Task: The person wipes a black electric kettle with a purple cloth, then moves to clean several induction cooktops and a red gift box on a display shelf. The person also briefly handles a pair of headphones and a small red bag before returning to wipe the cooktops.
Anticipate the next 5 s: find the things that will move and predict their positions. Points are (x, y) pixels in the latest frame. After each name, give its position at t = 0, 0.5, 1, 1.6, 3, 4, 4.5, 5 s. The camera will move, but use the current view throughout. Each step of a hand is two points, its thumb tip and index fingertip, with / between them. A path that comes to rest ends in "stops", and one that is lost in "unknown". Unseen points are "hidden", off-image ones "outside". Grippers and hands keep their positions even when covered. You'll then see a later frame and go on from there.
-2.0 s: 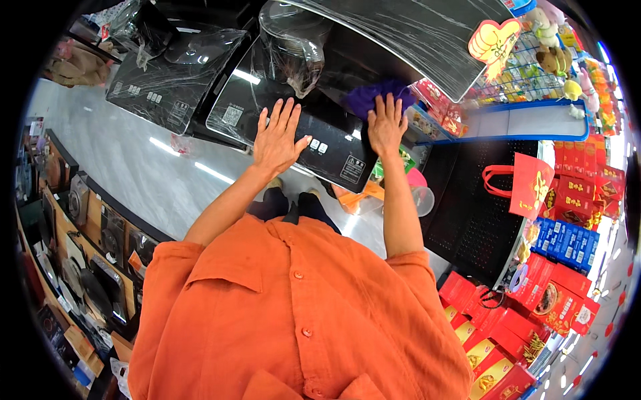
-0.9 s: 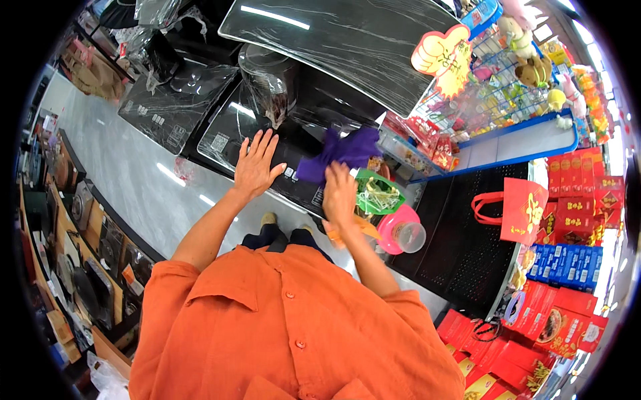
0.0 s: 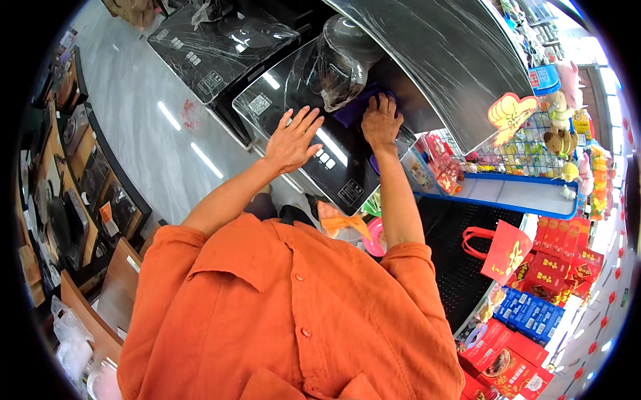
purple cloth: (365, 106) (349, 172) (368, 149) (366, 156) (401, 17) (472, 51) outside (405, 27)
left hand: (320, 145)/(322, 118) (313, 144)/(319, 118) (305, 141)/(312, 116) (303, 137)/(308, 113) (317, 151)/(320, 124) (324, 158)/(328, 129) (310, 127)/(314, 113) outside
right hand: (368, 110)/(371, 99) (336, 193)/(339, 175) (362, 160)/(376, 147) (348, 178)/(353, 162) (415, 14)/outside (485, 42)/(483, 18) (372, 35)/(358, 14) (392, 46)/(385, 21)

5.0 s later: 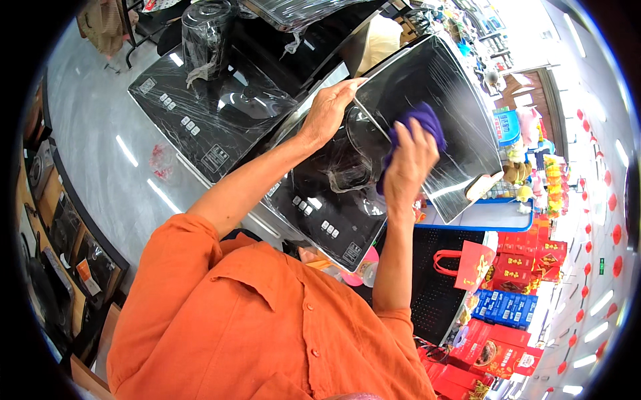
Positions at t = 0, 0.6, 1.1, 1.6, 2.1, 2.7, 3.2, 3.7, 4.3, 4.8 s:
purple cloth: (419, 132) (389, 90) (470, 152) (456, 176) (465, 176) (409, 167) (349, 226) (271, 170) (344, 224) (315, 210)
left hand: (356, 87)/(366, 84) (353, 93)/(356, 97) (373, 89)/(371, 90) (368, 84)/(366, 86) (362, 81)/(363, 82) (365, 82)/(364, 78) (370, 80)/(363, 86) (254, 91)/(264, 87) (243, 137)/(249, 133) (291, 208)/(296, 206)
right hand: (404, 146)/(404, 125) (387, 89)/(382, 73) (487, 150)/(495, 135) (448, 189)/(459, 173) (454, 189)/(465, 173) (400, 187)/(404, 170) (345, 240)/(354, 225) (270, 176)/(263, 161) (343, 243)/(345, 228) (315, 238)/(314, 223)

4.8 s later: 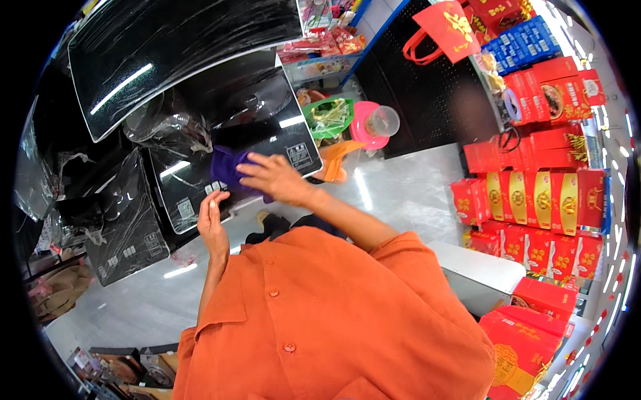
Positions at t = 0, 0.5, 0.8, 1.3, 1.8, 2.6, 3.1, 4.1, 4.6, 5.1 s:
purple cloth: (235, 170) (349, 186) (404, 222) (417, 227) (463, 179) (468, 106) (489, 124) (482, 108) (486, 120) (469, 90)
left hand: (212, 201)/(219, 191) (269, 176)/(259, 163) (278, 147)/(253, 134) (277, 145)/(253, 131) (265, 149)/(246, 136) (465, 92)/(465, 90) (486, 126)/(490, 117) (480, 104)/(479, 94) (483, 118)/(480, 105) (468, 82)/(460, 73)
right hand: (264, 183)/(247, 177) (360, 184)/(353, 171) (412, 215)/(406, 212) (429, 225)/(420, 219) (469, 185)/(468, 173) (499, 135)/(504, 125) (511, 114)/(519, 113) (506, 110)/(506, 108) (510, 107)/(508, 108) (511, 109)/(510, 106)

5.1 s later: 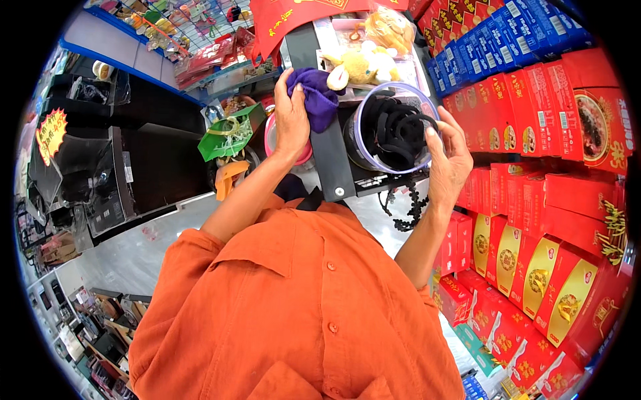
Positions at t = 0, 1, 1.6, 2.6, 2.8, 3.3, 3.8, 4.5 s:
purple cloth: (316, 97) (322, 100) (330, 104) (353, 207) (362, 209) (364, 194) (360, 205) (352, 200)
bunch of black hair ties with small tag: (406, 132) (416, 134) (445, 170) (441, 175) (444, 189) (424, 199) (424, 212) (444, 184)
left hand: (299, 85)/(293, 70) (306, 103)/(306, 79) (313, 98)/(315, 80) (385, 172)/(425, 167) (399, 177)/(432, 180) (420, 153)/(411, 156) (427, 166)/(422, 173) (408, 166)/(420, 145)
right hand: (428, 130)/(432, 122) (437, 141)/(438, 130) (471, 163)/(465, 148) (473, 173)/(453, 147) (470, 180)/(453, 157) (437, 186)/(429, 149) (444, 187)/(425, 164) (469, 162)/(448, 137)

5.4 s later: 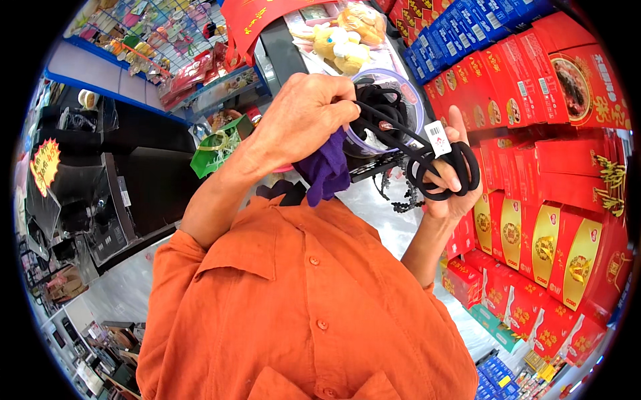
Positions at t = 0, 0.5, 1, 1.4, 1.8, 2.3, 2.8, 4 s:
purple cloth: (324, 168) (314, 183) (312, 184) (322, 159) (301, 144) (283, 144) (311, 151) (328, 162)
bunch of black hair ties with small tag: (441, 168) (441, 176) (461, 144) (347, 103) (319, 79) (299, 80) (350, 95) (384, 120)
black hair ties on white card: hidden hidden hidden hidden hidden (374, 135) (417, 89) (428, 109)
left hand: (354, 110)/(344, 118) (355, 135)/(337, 152) (349, 150)/(353, 134) (354, 103)/(355, 77) (300, 74)/(312, 71) (279, 75)/(291, 71) (332, 85)/(345, 84) (385, 111)/(386, 82)
right hand: (473, 158)/(444, 106) (479, 162)/(452, 113) (492, 142)/(478, 98) (386, 101)/(372, 55) (378, 133)/(364, 126) (387, 128)/(375, 123) (439, 78)/(433, 79) (426, 93)/(413, 85)

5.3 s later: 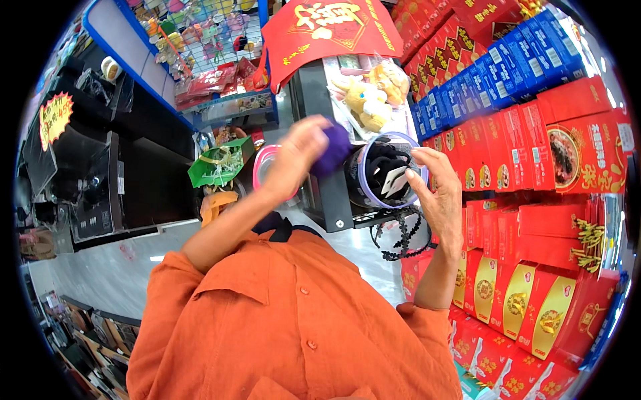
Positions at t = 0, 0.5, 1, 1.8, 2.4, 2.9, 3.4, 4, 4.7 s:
purple cloth: (330, 147) (333, 122) (326, 102) (326, 87) (325, 73) (311, 129) (330, 154) (341, 206) (333, 210)
red gift bag with handles: (329, 32) (329, 32) (329, 32) outside outside (310, 27) (292, 40) stops
left hand: (321, 146)/(327, 129) (332, 139)/(324, 119) (326, 121)/(316, 104) (327, 107)/(321, 80) (321, 90)/(317, 73) (300, 148)/(302, 131) (320, 148)/(321, 135) (324, 217)/(342, 204) (319, 212)/(327, 199)
right hand: (411, 174)/(416, 154) (393, 142)/(394, 117) (343, 61)/(322, 40) outside outside (313, 42)/(314, 12) (373, 101)/(391, 57) (430, 240)/(450, 220) (436, 273)/(450, 259)

